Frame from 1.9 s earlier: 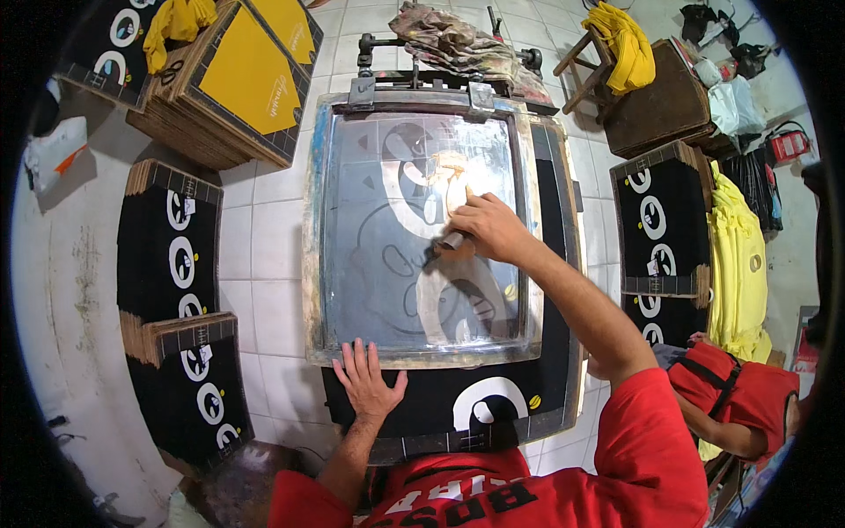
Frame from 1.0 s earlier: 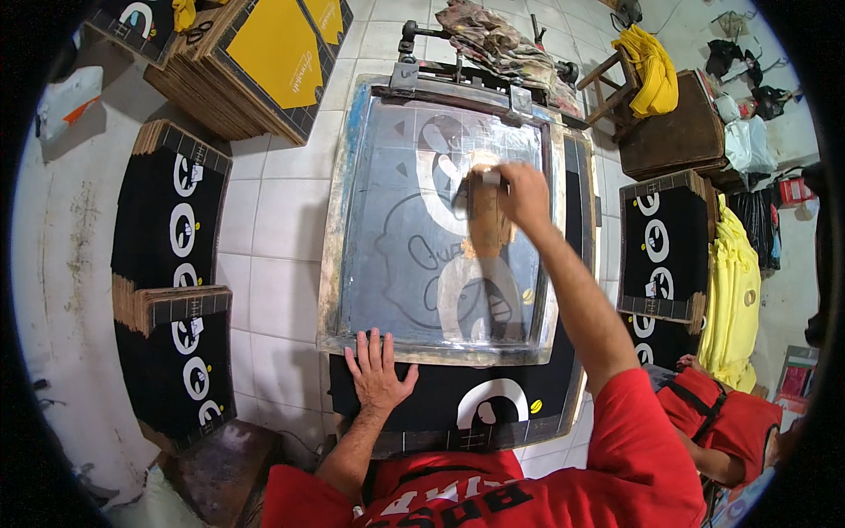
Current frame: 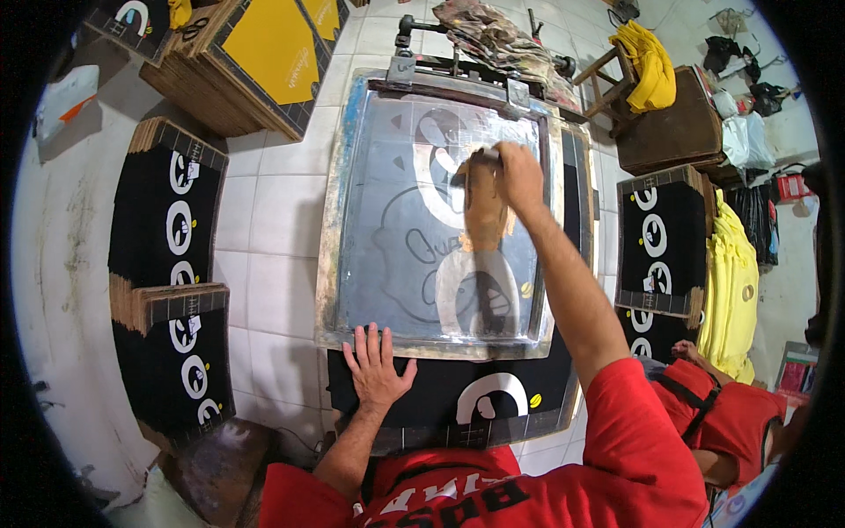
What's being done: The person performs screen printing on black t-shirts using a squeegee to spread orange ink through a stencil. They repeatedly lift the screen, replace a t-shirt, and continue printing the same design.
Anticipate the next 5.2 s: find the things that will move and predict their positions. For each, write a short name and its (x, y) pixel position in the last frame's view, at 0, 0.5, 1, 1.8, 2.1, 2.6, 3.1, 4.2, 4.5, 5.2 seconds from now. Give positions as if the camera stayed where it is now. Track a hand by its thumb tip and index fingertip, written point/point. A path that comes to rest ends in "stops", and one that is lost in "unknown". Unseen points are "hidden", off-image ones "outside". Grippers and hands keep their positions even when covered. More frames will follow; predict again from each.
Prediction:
small squeegee: (485, 158) (489, 144) (485, 217) (487, 156) (503, 257) (703, 174) hidden (735, 16) (726, 8) hidden
hinged printing screen frame: (440, 216) (439, 217) (441, 219) (440, 227) (444, 228) (506, 173) (549, 9) (535, 9) outside outside
right hand: (500, 164)/(497, 151) (505, 152)/(500, 139) (497, 221)/(496, 209) (496, 170)/(497, 146) (516, 280)/(515, 254) (704, 202)/(730, 171) unknown

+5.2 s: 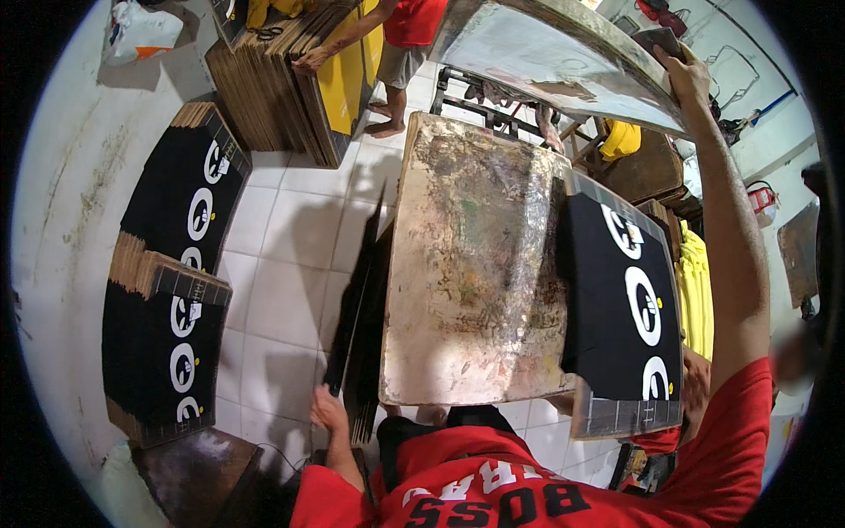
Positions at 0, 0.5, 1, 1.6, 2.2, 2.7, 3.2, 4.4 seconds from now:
small squeegee: (657, 42) (644, 22) (647, 24) hidden hidden (590, 191) (506, 177) (500, 215)
hinged printing screen frame: (561, 59) (552, 41) (556, 42) (554, 60) (552, 61) (531, 175) (474, 209) (466, 211)
black t-shirt on board: (354, 304) (190, 298) (274, 281) (475, 283) (479, 274) (504, 315) stops
left hand: (324, 387)/(324, 389) (110, 451)/(114, 454) (210, 443)/(223, 453) (384, 381)/(354, 379) (389, 367)/(355, 358) (372, 224)/(382, 209) (446, 321)/(423, 282) (436, 321)/(423, 286)
right hand: (656, 46)/(664, 37) (642, 25)/(655, 17) (644, 32)/(651, 24) (650, 27)/(658, 23) (659, 16)/(663, 5) (592, 215)/(604, 199) (514, 179)/(514, 173) (511, 226)/(510, 214)

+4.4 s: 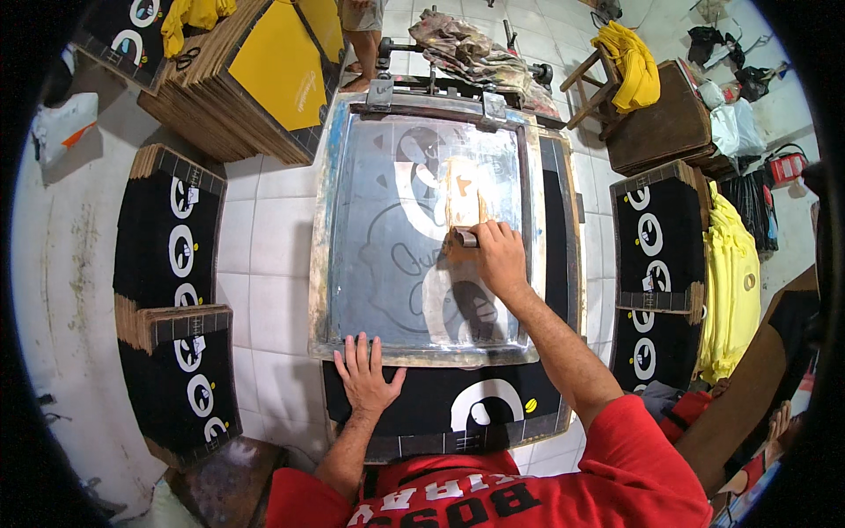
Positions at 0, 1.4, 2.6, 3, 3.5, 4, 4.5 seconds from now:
small squeegee: (466, 238) (763, 91) hidden hidden hidden hidden hidden
hinged printing screen frame: (426, 231) (495, 56) (474, 25) (455, 29) (516, 25) (515, 12) (483, 17)
black t-shirt on board: (759, 376) (759, 376) (605, 417) (454, 505) (411, 497) (408, 499) (414, 405)
left hand: (400, 366)/(375, 338) (461, 352)/(454, 339) (475, 472)/(489, 444) (349, 507)/(365, 456) (338, 509)/(349, 457) (331, 488)/(342, 440) (329, 411)/(327, 393)

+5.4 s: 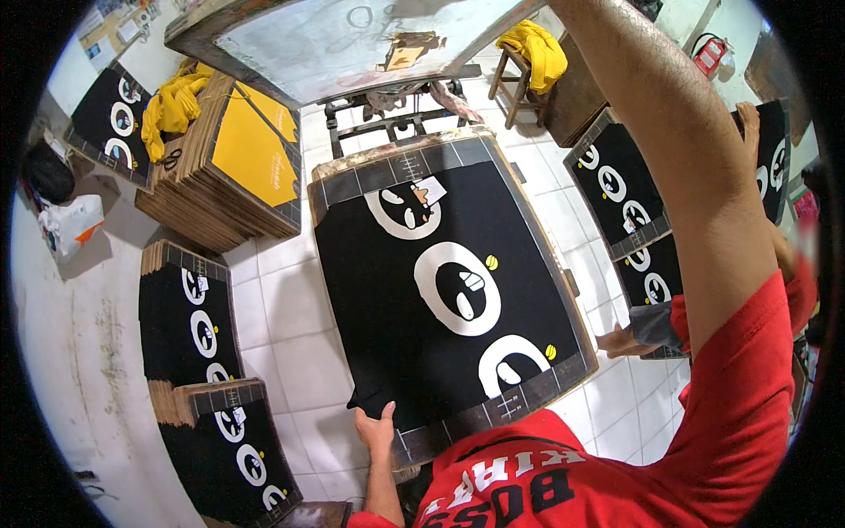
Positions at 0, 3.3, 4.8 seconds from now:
hinged printing screen frame: (357, 42) (340, 47) (408, 241)
black t-shirt on board: (442, 293) (447, 268) (447, 268)
left hand: (391, 402)/(367, 403) (442, 214)/(421, 197) (370, 350)/(390, 367)
right hand: outside outside (483, 330)/(481, 328)

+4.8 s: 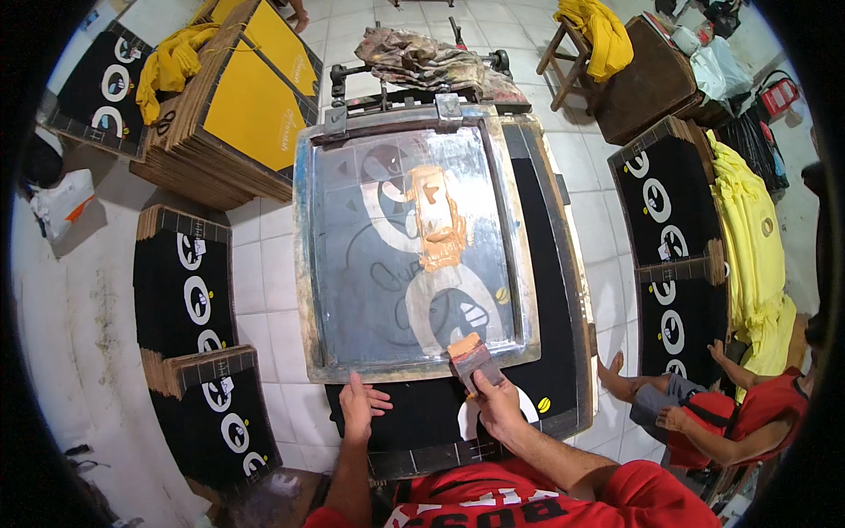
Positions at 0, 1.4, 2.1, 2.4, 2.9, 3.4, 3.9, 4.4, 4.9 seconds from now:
black t-shirt on board: (442, 407) (453, 301) (449, 294) (444, 300) (446, 304) (445, 295) stops
left hand: (350, 371)/(372, 386) (332, 405)/(326, 398) (323, 420)/(321, 405) (326, 417)/(316, 408) (334, 411)/(325, 401) (330, 415)/(322, 407) (327, 414)/(320, 416) stops
right hand: (477, 374)/(476, 367) (585, 285)/(587, 281) (583, 288)/(584, 285) (584, 286)/(586, 284) (590, 284)/(590, 284) (575, 244)/(579, 235) (574, 237)/(575, 241) stops

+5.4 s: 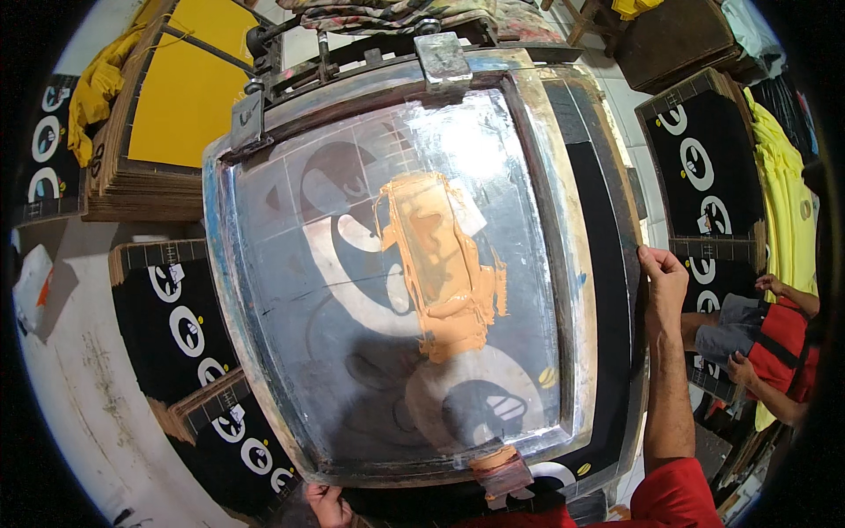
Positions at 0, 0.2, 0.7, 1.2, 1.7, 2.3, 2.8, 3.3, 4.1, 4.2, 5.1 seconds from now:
small squeegee: (500, 473) (500, 473) (500, 473) (500, 473) (500, 473) (500, 473) (500, 473) (500, 473) (519, 229) (504, 219) (416, 201)
hinged printing screen frame: (400, 275) (400, 275) (400, 275) (400, 275) (400, 275) (400, 275) (404, 272) (409, 275) (414, 269) stops
black t-shirt on board: (462, 346) (460, 345) (462, 347) (462, 348) (463, 349) (461, 345) (461, 348) (468, 503) stops
left hand: (338, 482)/(333, 481) (340, 489)/(329, 472) (344, 489)/(333, 484) (339, 489)/(334, 488) (339, 488)/(332, 484) (339, 482)/(337, 482) (311, 472)/(301, 454) (317, 460)/(304, 444) (329, 460)/(303, 451) stops
right hand: (641, 249)/(642, 252) (643, 249)/(643, 252) (646, 250)/(645, 253) (643, 253)/(641, 256) (642, 251)/(640, 255) (638, 247)/(636, 253) (631, 238)/(630, 245) (538, 452)/(542, 455) (518, 221)/(541, 214) (501, 221)/(528, 211) (457, 189)/(441, 173)

